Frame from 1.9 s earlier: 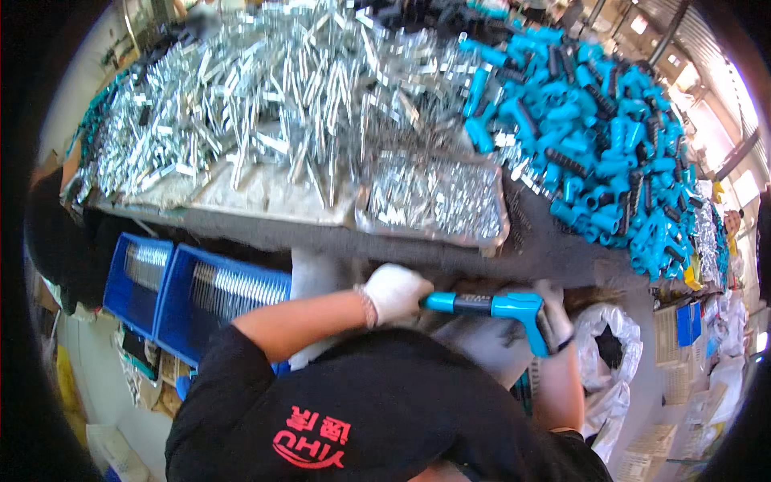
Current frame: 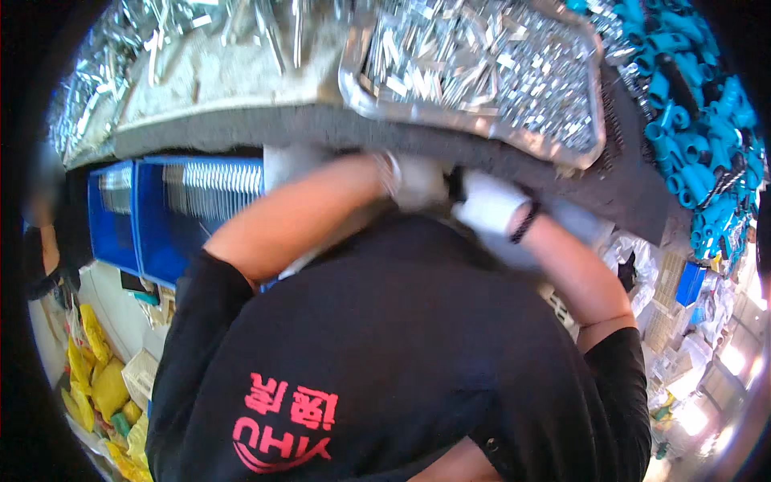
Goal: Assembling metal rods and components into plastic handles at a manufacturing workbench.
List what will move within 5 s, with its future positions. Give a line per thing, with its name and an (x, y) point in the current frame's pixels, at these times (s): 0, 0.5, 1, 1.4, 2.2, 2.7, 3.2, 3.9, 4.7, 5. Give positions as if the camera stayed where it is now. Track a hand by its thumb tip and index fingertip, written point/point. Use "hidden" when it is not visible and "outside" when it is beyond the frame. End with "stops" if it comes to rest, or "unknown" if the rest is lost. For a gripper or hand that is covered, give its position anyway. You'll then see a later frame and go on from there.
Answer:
assembled teal and black nail gun: hidden hidden hidden hidden (588, 305) (567, 280) (480, 243) hidden hidden hidden
left hand: (445, 193)/(446, 184) (435, 175)/(436, 165) (416, 195)/(417, 186) (422, 187)/(425, 178) (554, 300)/(600, 259) (432, 206)/(453, 156) (422, 205)/(434, 158) (441, 209)/(454, 163) (355, 244)/(375, 202) (174, 128)/(177, 107)
right hand: (455, 207)/(456, 191) (435, 176)/(437, 167) (442, 190)/(444, 188) (430, 189)/(437, 187) (584, 342)/(601, 336) (574, 298)/(585, 293) (491, 220)/(490, 216) (461, 234)/(461, 233) outside outside

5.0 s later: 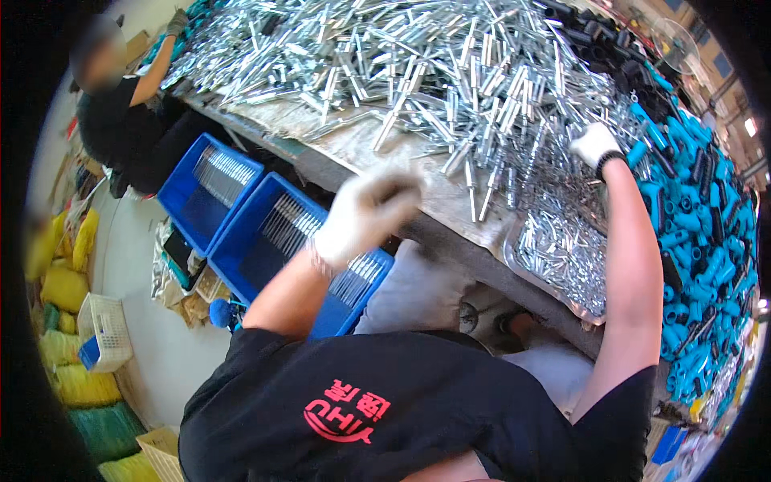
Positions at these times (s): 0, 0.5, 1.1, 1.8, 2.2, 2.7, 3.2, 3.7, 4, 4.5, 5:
slotted metal tube: hidden (666, 245) (645, 313) (543, 312) (526, 314) (511, 358) (464, 330) (484, 320) (615, 153) hidden hidden
metal barrel rod: hidden hidden hidden (510, 307) (487, 306) (489, 341) (434, 317) hidden hidden hidden hidden
left hand: (413, 199)/(417, 187) (427, 77)/(430, 63) (416, 57)/(442, 43) (511, 321)/(531, 295) (494, 325)/(506, 303) (489, 355)/(508, 339) (438, 315)/(444, 320) (467, 326)/(470, 321) (605, 206)/(616, 181) (606, 209)/(609, 194) (619, 206)/(596, 186)
right hand: (573, 142)/(584, 140) (658, 251)/(658, 229) (640, 325)/(642, 300) (571, 336)/(571, 314) (556, 335)/(552, 312) (604, 225)/(611, 209) (617, 229)/(621, 218) (632, 227)/(637, 220) (623, 202)/(630, 191) (611, 211)/(635, 184) (609, 197)/(615, 175)

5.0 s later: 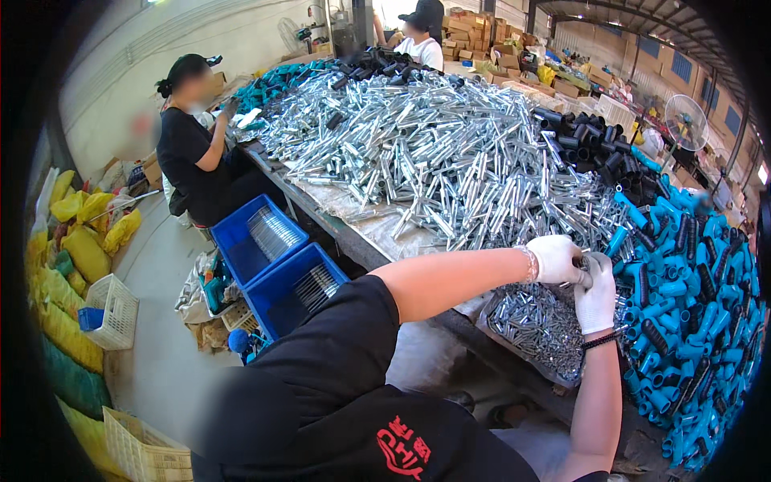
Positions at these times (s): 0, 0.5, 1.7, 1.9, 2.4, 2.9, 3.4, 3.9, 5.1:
slotted metal tube: hidden hidden hidden (582, 279) (485, 388) (357, 319) (303, 282) (307, 262) (480, 358)
silver coil spring: hidden hidden (571, 282) (562, 306) (500, 392) hidden hidden hidden hidden
left hand: (588, 282)/(571, 270) (585, 268)/(586, 259) (572, 252)/(568, 253) (575, 295)/(572, 287) (460, 391)/(472, 368) (325, 323)/(330, 321) (310, 297)/(315, 294) (306, 273)/(298, 270) (450, 387)/(462, 380)
right hand: (584, 279)/(588, 258) (588, 275)/(588, 263) (571, 291)/(593, 272) (554, 315)/(574, 293) (501, 392)/(506, 371) (486, 401)/(485, 385) (491, 385)/(487, 377) (494, 390)/(491, 385) (471, 401)/(477, 395)

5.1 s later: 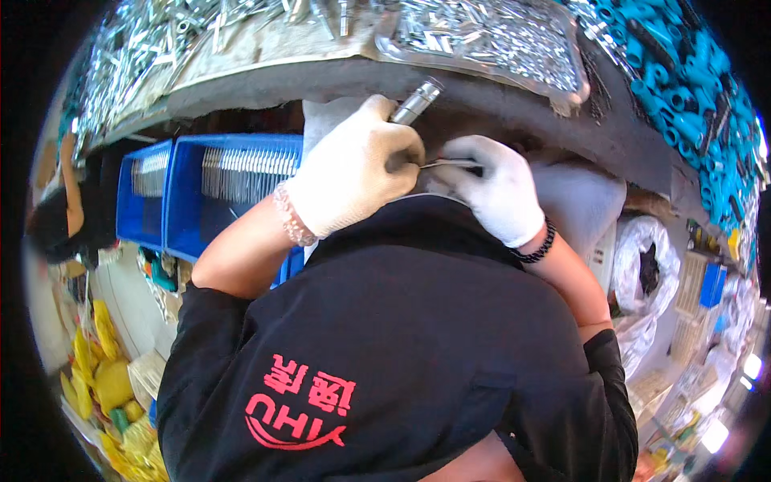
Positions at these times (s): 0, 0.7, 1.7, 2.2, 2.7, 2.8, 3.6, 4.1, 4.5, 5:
slotted metal tube: (417, 102) (454, 161) (463, 156) (411, 139) (424, 148) (433, 155) hidden hidden hidden hidden
metal barrel rod: hidden (408, 168) (423, 163) (360, 170) (358, 169) (366, 175) (367, 180) (355, 180) (354, 182) (360, 187)
silver coil spring: hidden (468, 160) hidden hidden (439, 147) (448, 153) hidden hidden hidden hidden
thin metal firing pin: (448, 163) (518, 157) (490, 150) (444, 122) (467, 136) hidden hidden hidden hidden hidden
teal slotted plastic sleeve: (648, 98) (648, 98) (648, 98) (657, 83) (533, 144) (513, 151) (436, 137) (422, 123) (417, 128) (416, 140)
left hand: (402, 168)/(412, 147) (424, 174)/(428, 149) (428, 162)/(423, 155) (370, 144)/(376, 147) (379, 141)/(383, 146) (389, 147)/(392, 150) (427, 135)/(441, 139) (401, 121)/(424, 135) (401, 123)/(423, 139) (402, 133)/(431, 141)
right hand: (444, 172)/(449, 159) (508, 158)/(516, 155) (505, 145)/(503, 140) (646, 97)/(658, 79) (557, 148)/(551, 129) (542, 147)/(534, 132) (466, 98)/(463, 78) (503, 26)/(504, 20) (447, 118)/(448, 106) (429, 144)/(435, 133)

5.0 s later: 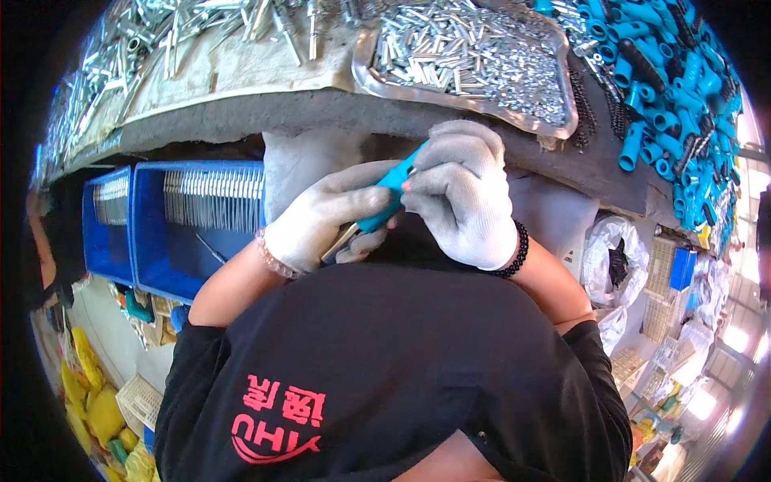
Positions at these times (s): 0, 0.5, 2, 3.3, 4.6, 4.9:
metal barrel rod: (341, 242) (342, 245) (375, 219) (373, 222) (373, 229) (390, 181)
teal slotted plastic sleeve: (396, 184) (415, 184) (457, 136) (445, 111) (445, 109) (421, 13)
small metal pin: (410, 174) (433, 181) hidden hidden hidden hidden
left hand: (386, 190)/(411, 180) (401, 193)/(419, 183) (432, 155)/(431, 111) (430, 126)/(432, 119) (392, 73)/(464, 117) (358, 8)/(445, 56)
right hand: (412, 191)/(421, 185) (444, 192)/(448, 182) (516, 85)/(517, 72) (495, 115)/(502, 111) (452, 134)/(464, 118) (374, 186)/(373, 204)

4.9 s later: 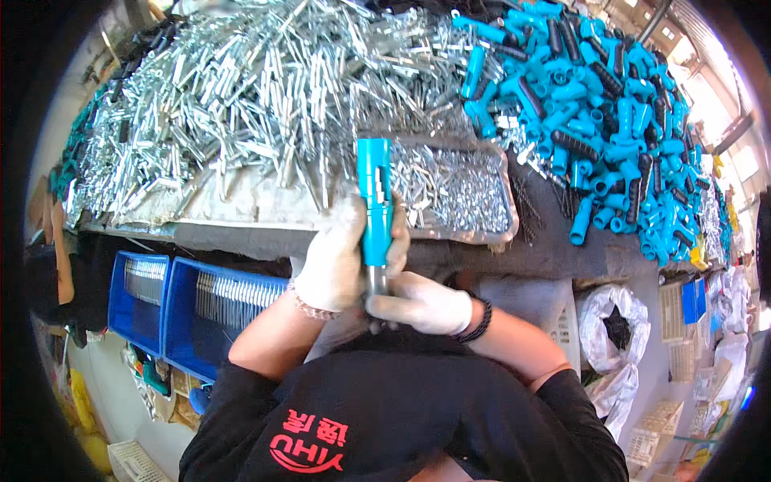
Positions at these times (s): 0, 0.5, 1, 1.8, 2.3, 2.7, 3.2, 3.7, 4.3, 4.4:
metal barrel rod: (377, 289) (297, 241) (297, 246) (422, 338) hidden hidden hidden hidden hidden hidden
teal slotted plastic sleeve: (376, 200) (271, 177) (286, 184) (448, 311) (424, 294) (415, 282) (375, 262) (333, 273) (344, 340) (343, 343)
black grip sleeve: hidden hidden (440, 5) (486, 274) (447, 254) (443, 270) (398, 239) (358, 247) (385, 306) (389, 311)
black coil spring: hidden hidden hidden (549, 223) (525, 198) hidden hidden hidden hidden hidden
teal pistol-grip handle: (481, 114) (481, 114) (481, 114) (481, 114) (481, 114) (481, 114) (481, 114) (479, 136) (479, 284) (479, 288)
left hand: (349, 193)/(402, 209) (253, 176)/(287, 170) (261, 181)/(300, 178) (461, 274)/(466, 294) (446, 267)/(440, 267) (439, 293)/(435, 269) (404, 265)/(395, 241) (366, 275)/(351, 245) (366, 327)/(378, 312) (371, 332)/(380, 309)
right hand: (368, 293)/(371, 308) (413, 43)/(412, 39) (442, 12)/(450, 2) (497, 283)/(495, 238) (533, 201)/(537, 198) (521, 258)/(522, 246) (480, 87)/(494, 81) (490, 89)/(461, 103) (481, 296)/(458, 235) (486, 299)/(462, 246)

